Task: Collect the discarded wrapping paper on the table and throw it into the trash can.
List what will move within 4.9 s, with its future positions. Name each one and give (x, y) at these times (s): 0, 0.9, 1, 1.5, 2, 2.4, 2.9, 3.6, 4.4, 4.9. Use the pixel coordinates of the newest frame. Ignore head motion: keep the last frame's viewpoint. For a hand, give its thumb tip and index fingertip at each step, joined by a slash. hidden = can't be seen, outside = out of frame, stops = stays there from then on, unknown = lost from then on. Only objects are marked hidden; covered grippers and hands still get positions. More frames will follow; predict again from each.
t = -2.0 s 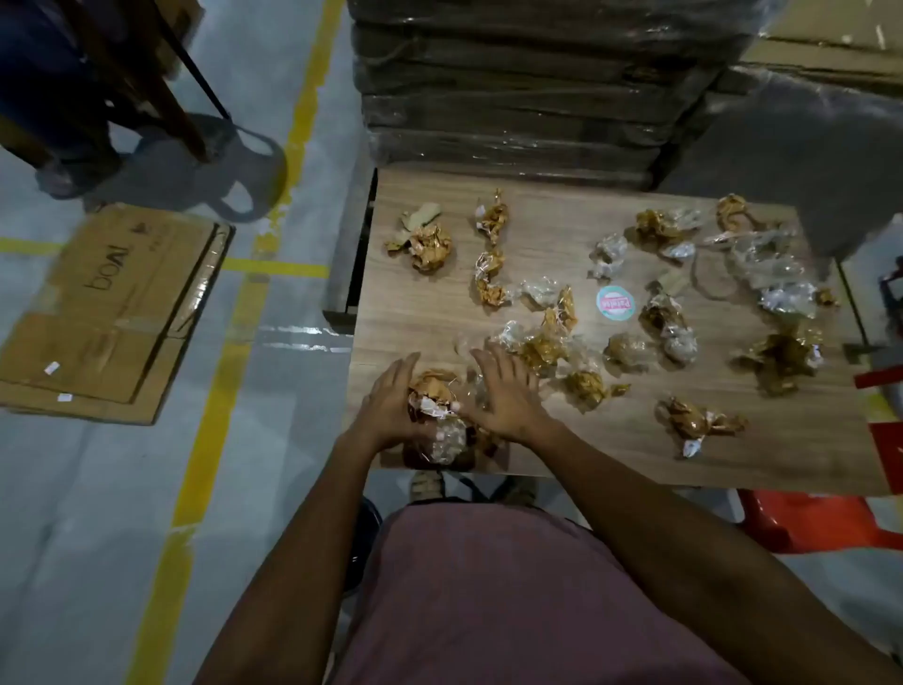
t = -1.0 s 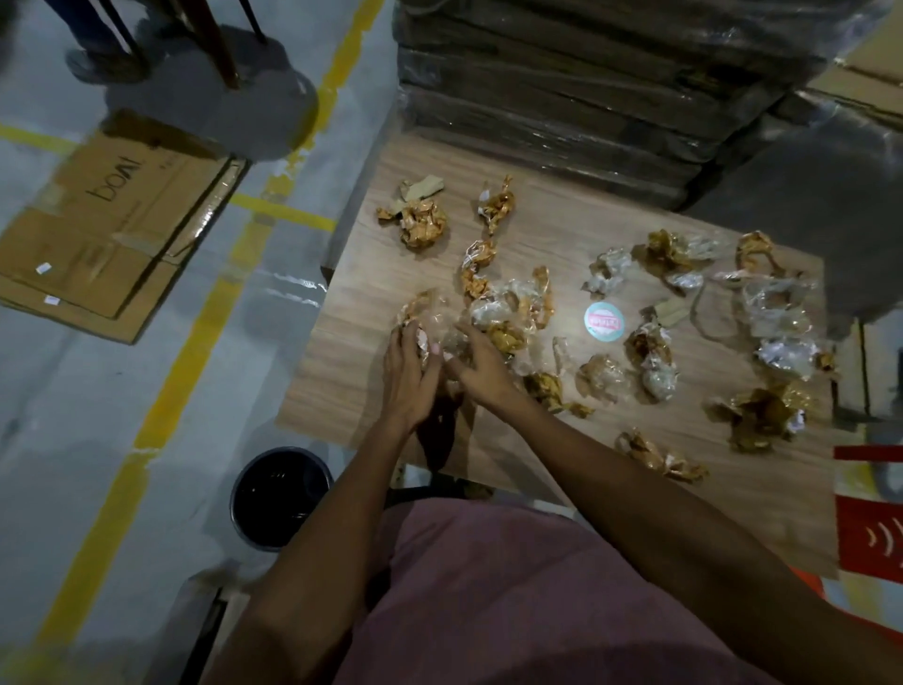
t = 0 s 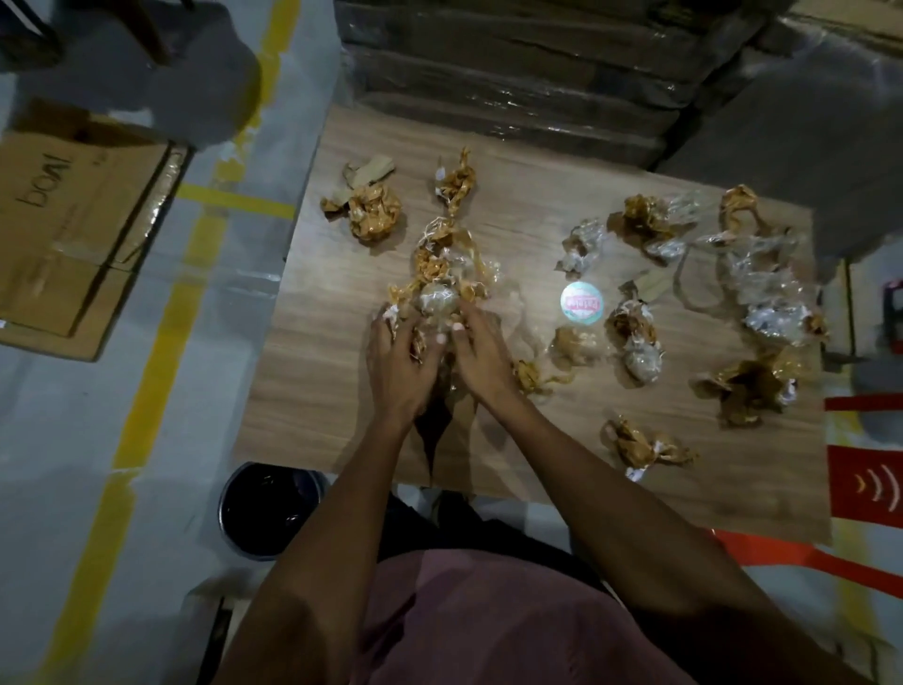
crumpled brown tape and clear plastic wad: (440, 308) (480, 300) (486, 300) (478, 325) (445, 349) (312, 429) (164, 590) (238, 523) (274, 509) (236, 538)
left hand: (437, 331)/(420, 316) (471, 302)/(458, 275) (473, 306)/(466, 265) (474, 314)/(467, 299) (437, 320)/(432, 301) (277, 417)/(277, 390) (104, 611)/(114, 586) (212, 527)/(213, 521) (282, 520)/(268, 511) (257, 555)/(259, 543)
right hand: (461, 322)/(460, 298) (503, 312)/(516, 292) (503, 314)/(511, 286) (494, 325)/(496, 306) (461, 339)/(471, 311) (321, 420)/(323, 369) (141, 592)/(140, 570) (217, 518)/(224, 515) (282, 489)/(269, 483) (271, 509)/(265, 505)

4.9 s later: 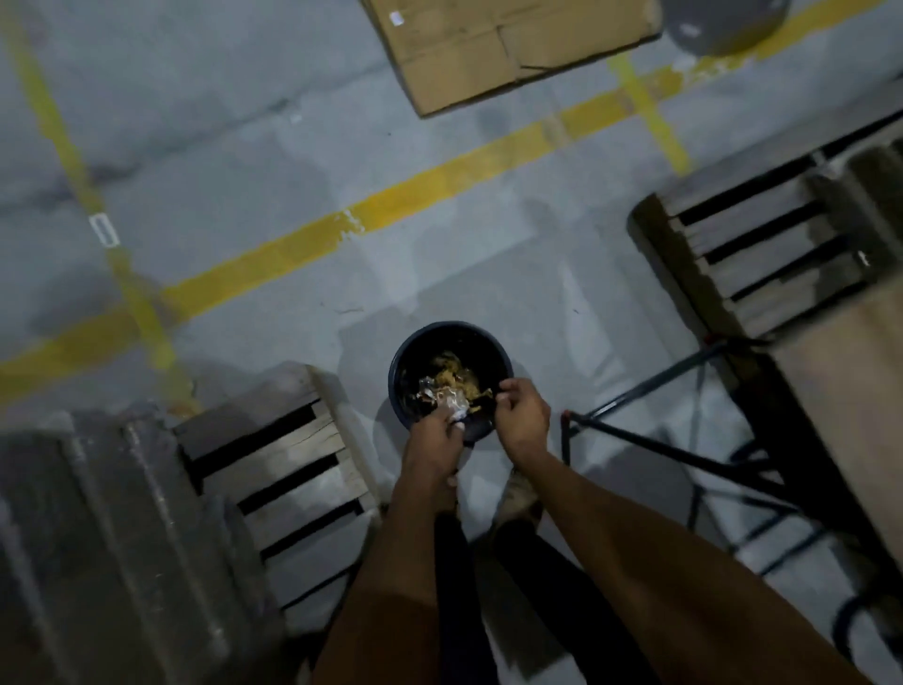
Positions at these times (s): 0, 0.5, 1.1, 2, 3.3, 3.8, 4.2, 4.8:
left hand: (457, 426)/(460, 414) (592, 415)/(588, 380) outside outside outside outside outside outside
right hand: (510, 400)/(503, 389) (666, 456)/(666, 433) outside outside outside outside outside outside

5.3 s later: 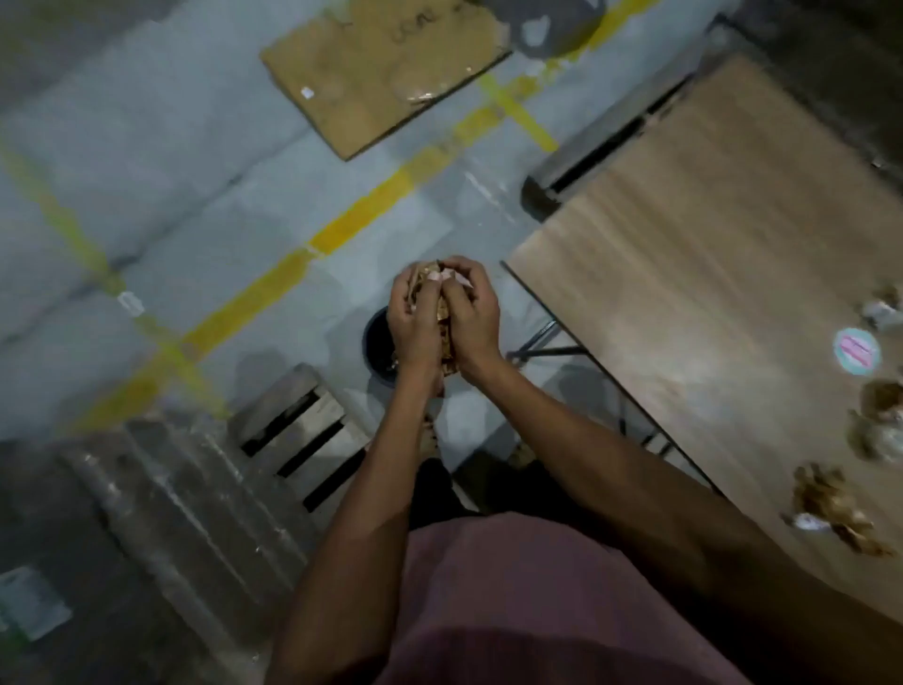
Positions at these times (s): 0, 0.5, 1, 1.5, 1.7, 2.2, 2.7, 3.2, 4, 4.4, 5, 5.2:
crumpled brown wrapping wad: (440, 304) (400, 346) (409, 347) (424, 346) stops
brown and white crumpled wrapper bundle: (880, 419) (880, 419) (880, 419) (880, 419) (880, 419) (880, 419) (880, 419) (880, 419) (880, 419) outside outside outside
left hand: (434, 274)/(428, 272) (374, 318)/(389, 322) (388, 333)/(389, 332) (388, 320)/(402, 333) (413, 314)/(420, 319) (586, 342)/(591, 345) (867, 430)/(867, 434) (899, 418)/(879, 422) outside outside outside outside
right hand: (444, 278)/(440, 270) (393, 319)/(391, 323) (420, 323)/(417, 324) (419, 302)/(415, 314) (440, 287)/(433, 295) (644, 358)/(631, 355) outside (812, 472)/(874, 528) (807, 498)/(894, 490) (897, 448)/outside outside outside

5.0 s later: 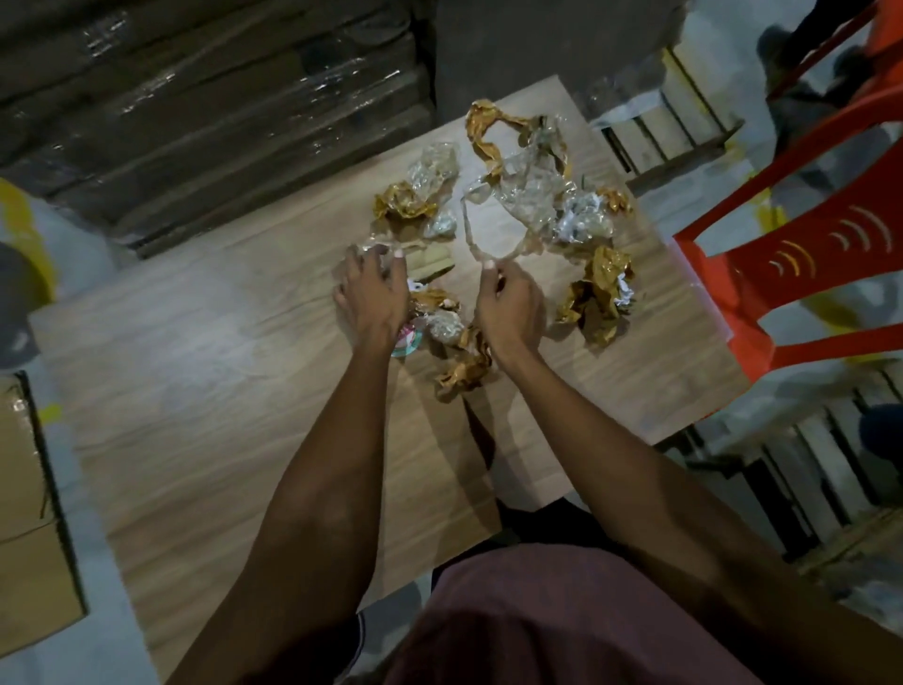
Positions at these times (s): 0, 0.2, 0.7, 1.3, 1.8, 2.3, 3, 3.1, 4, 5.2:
brown and white crumpled wrapper bundle: (444, 329) (444, 329) (444, 329) (480, 431) (453, 440) (416, 470) (392, 459) (380, 452) (365, 588) outside
left hand: (396, 257)/(384, 252) (386, 271)/(402, 289) (359, 232)/(365, 234) (443, 321)/(432, 287) (420, 348)/(405, 316) (380, 379)/(355, 349) (386, 424)/(352, 394) (386, 424)/(358, 396) (347, 482)/(337, 452) outside
right hand: (493, 264)/(492, 267) (440, 213)/(450, 190) (426, 269)/(417, 260) (499, 463)/(537, 374) (466, 430)/(497, 357) (487, 411)/(501, 370) (421, 415)/(422, 383) (409, 416)/(407, 387) (362, 477)/(343, 453) outside

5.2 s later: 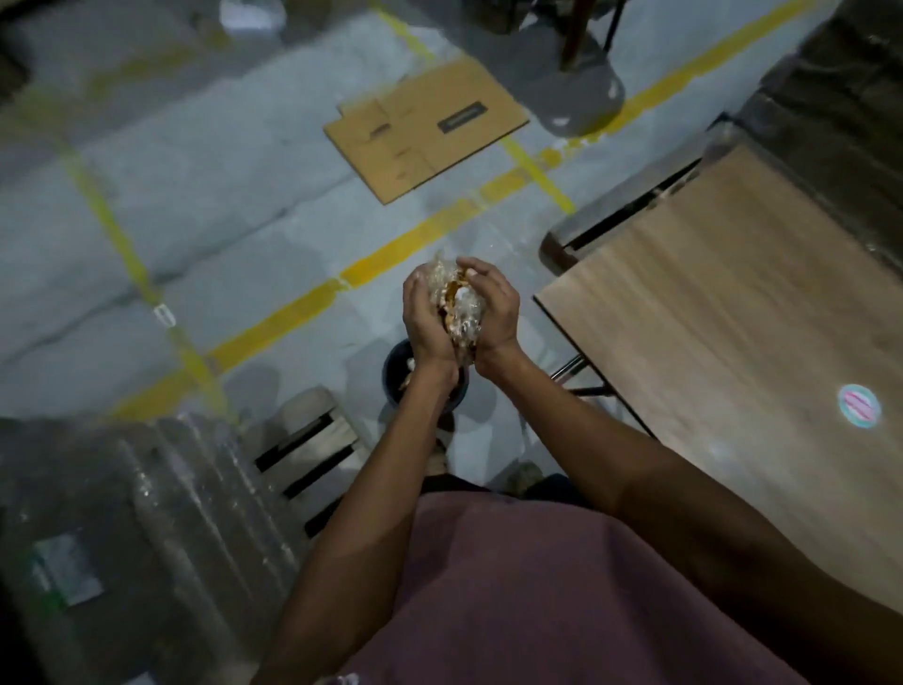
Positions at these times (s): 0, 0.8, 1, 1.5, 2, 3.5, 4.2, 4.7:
brown and white crumpled wrapper bundle: (457, 304) (425, 357) (429, 368) (427, 363) (427, 363) hidden hidden hidden
left hand: (432, 268)/(446, 274) (414, 357)/(417, 352) (407, 364)/(399, 373) (406, 372)/(408, 365) (415, 357)/(415, 357) outside outside outside
right hand: (465, 274)/(455, 265) (433, 332)/(435, 326) (446, 337)/(443, 341) (452, 343)/(447, 343) (456, 341)/(453, 341) outside outside outside

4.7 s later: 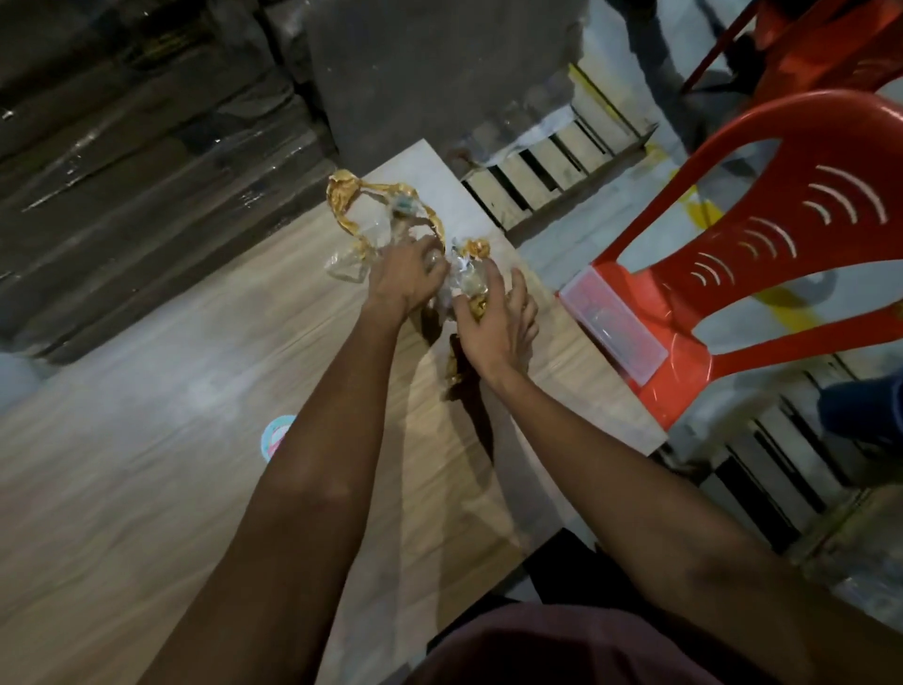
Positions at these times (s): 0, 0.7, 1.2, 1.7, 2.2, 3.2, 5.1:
clear plastic wrap with long brown tape: (435, 273) (429, 371) (423, 385) (414, 412) (387, 433) (378, 409) hidden
left hand: (448, 256)/(439, 249) (428, 349)/(413, 351) (405, 302)/(394, 289) (380, 391)/(356, 358) (308, 452)/(303, 424) (381, 389)/(347, 326) unknown
right hand: (457, 296)/(487, 262) (459, 351)/(476, 336) (451, 361)/(468, 330) (465, 345)/(484, 328) (445, 399)/(463, 359) (418, 397)/(421, 390) unknown

